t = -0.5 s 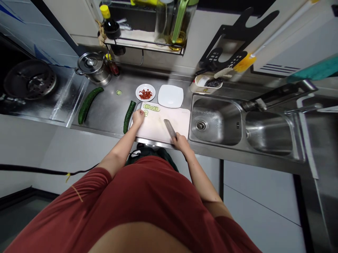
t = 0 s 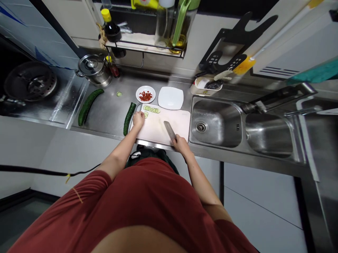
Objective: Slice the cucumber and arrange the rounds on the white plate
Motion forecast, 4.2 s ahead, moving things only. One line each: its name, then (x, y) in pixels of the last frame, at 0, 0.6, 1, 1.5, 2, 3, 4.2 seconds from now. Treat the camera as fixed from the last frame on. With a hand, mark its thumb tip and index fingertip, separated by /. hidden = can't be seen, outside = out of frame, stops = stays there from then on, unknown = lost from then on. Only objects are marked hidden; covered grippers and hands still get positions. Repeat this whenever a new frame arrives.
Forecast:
cucumber slice: (158, 111) (158, 111) (158, 110) (159, 117) (158, 122) stops
left hand: (143, 115)/(144, 115) (156, 112)/(156, 108) (156, 112)/(158, 110) (157, 116)/(159, 114) (155, 120)/(158, 117) (154, 121)/(154, 119) (154, 121)/(154, 119)

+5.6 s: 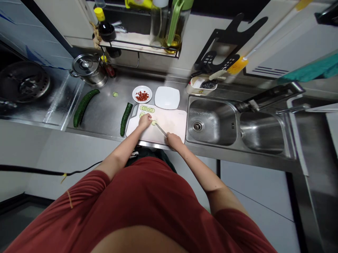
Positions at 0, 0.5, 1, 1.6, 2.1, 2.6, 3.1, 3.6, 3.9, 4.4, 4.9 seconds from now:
kitchen knife: (163, 131) (161, 130) (163, 131) (163, 131) (161, 129) (163, 131) (165, 134) (171, 128) stops
cucumber slice: (154, 123) (153, 123) (153, 123) (153, 123) (153, 123) (153, 123) (155, 123) (155, 123) (146, 120) (142, 118) (142, 117)
left hand: (151, 121)/(151, 119) (151, 121)/(151, 118) (151, 121)/(151, 119) (151, 121)/(151, 118) (151, 121)/(151, 118) (150, 120)/(151, 118) (152, 123)/(154, 121) (152, 122)/(153, 122) (145, 120)/(145, 119) (139, 118)/(141, 116) (139, 118)/(140, 117)
right hand: (168, 138)/(167, 137) (166, 136)/(165, 135) (168, 139)/(167, 137) (168, 138)/(167, 137) (166, 135)/(165, 135) (168, 138)/(168, 137) (170, 140)/(170, 139) (173, 135)/(175, 135) stops

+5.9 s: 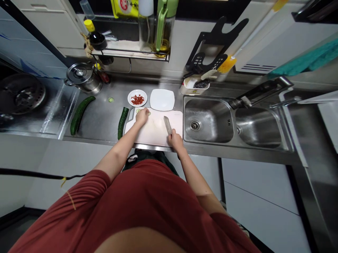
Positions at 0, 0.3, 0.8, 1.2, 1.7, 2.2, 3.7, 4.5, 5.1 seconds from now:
kitchen knife: (168, 127) (168, 127) (167, 128) (162, 131) (158, 134) (157, 133) (157, 133) (155, 130) (157, 133)
cucumber slice: (148, 113) (151, 123) stops
left hand: (147, 114)/(149, 113) (150, 122)/(151, 120) (147, 123)/(150, 122) stops
right hand: (171, 136)/(172, 133) (171, 136)/(172, 133) (170, 136)/(171, 133) (167, 139)/(166, 135) (163, 141)/(161, 138) (163, 141)/(161, 138) (163, 142)/(162, 138) (162, 138)/(159, 135) (164, 142)/(162, 138)

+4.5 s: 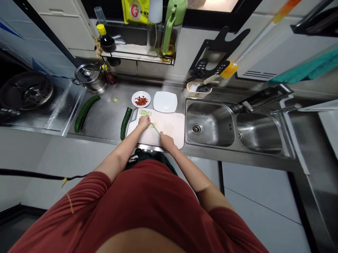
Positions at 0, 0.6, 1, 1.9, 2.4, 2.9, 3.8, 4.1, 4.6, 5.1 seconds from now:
kitchen knife: (157, 131) (159, 133) (159, 133) (159, 132) (160, 134) (161, 136) (171, 131) stops
cucumber slice: (152, 125) (153, 125) (153, 125) (152, 125) (152, 125) (152, 125) (153, 125) (153, 125) (145, 124) (141, 124)
left hand: (150, 123)/(150, 121) (150, 123)/(150, 122) (150, 123)/(150, 122) (150, 123)/(150, 121) (150, 123)/(150, 121) (150, 123)/(150, 121) (150, 124)/(152, 124) (151, 124)/(152, 124) (144, 124)/(143, 123) (138, 124)/(139, 123)
right hand: (164, 139)/(161, 136) (166, 143)/(163, 139) (164, 141)/(162, 137) (164, 139)/(161, 136) (166, 143)/(163, 138) (167, 144)/(165, 140) (173, 139)/(174, 136) stops

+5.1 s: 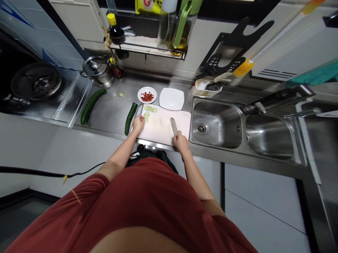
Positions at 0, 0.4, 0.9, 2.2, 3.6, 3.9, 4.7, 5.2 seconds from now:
kitchen knife: (175, 129) (175, 129) (174, 128) (173, 128) (165, 132) stops
cucumber slice: (154, 110) (154, 110) (154, 110) (160, 122) stops
left hand: (143, 120)/(144, 119) (143, 120)/(144, 120) (149, 115)/(149, 113) (159, 122)/(158, 121) (155, 121)/(156, 120) stops
right hand: (177, 137)/(178, 135) (177, 137)/(178, 135) (176, 138)/(177, 135) (175, 138)/(176, 135) (170, 141)/(169, 138) stops

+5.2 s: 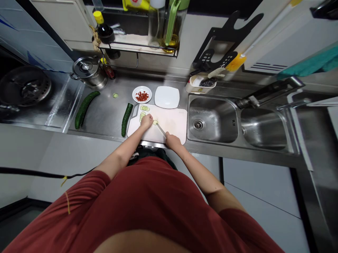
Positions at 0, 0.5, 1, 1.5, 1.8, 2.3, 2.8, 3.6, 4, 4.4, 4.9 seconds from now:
kitchen knife: (163, 131) (161, 129) (164, 132) (163, 131) (162, 130) (161, 129) (162, 131) (165, 135) (175, 125) stops
right hand: (168, 140)/(167, 136) (167, 136)/(165, 134) (169, 140)/(167, 138) (168, 140)/(166, 136) (167, 138)/(165, 134) (167, 136)/(164, 133) (168, 139)/(166, 136) (170, 142)/(169, 140) (176, 135)/(178, 131) stops

